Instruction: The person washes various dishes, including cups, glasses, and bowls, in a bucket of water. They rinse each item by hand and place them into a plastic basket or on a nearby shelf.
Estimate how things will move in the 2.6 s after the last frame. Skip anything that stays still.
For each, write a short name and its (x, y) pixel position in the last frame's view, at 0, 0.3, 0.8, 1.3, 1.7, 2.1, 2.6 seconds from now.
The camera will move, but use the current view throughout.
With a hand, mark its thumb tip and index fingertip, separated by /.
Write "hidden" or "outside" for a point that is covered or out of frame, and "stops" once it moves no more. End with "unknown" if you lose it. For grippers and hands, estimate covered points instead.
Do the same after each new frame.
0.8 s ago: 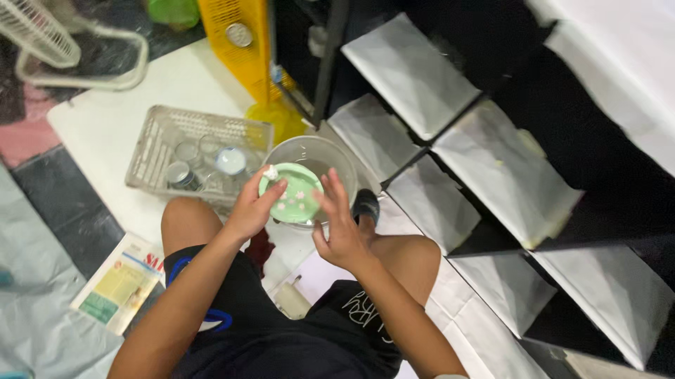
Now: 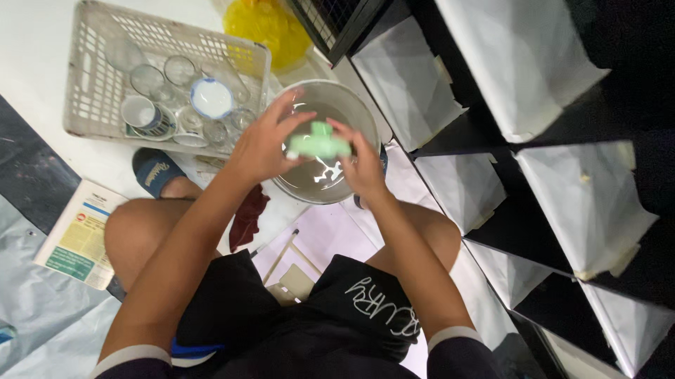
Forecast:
light green plastic lid: (319, 144) (309, 132) (303, 138) (314, 130) (330, 128) (322, 128) (327, 123)
left hand: (305, 158)/(309, 117) (292, 164)/(290, 134) (291, 147)/(285, 130) (288, 131)/(282, 125) (322, 124)/(314, 113) (315, 121)/(311, 113) (319, 140)/(315, 114)
right hand: (339, 150)/(339, 138) (324, 128)/(327, 132) (315, 138)/(322, 139) (328, 122)/(325, 122) (337, 124)/(337, 118) (328, 128)/(332, 121) (336, 130)/(340, 112)

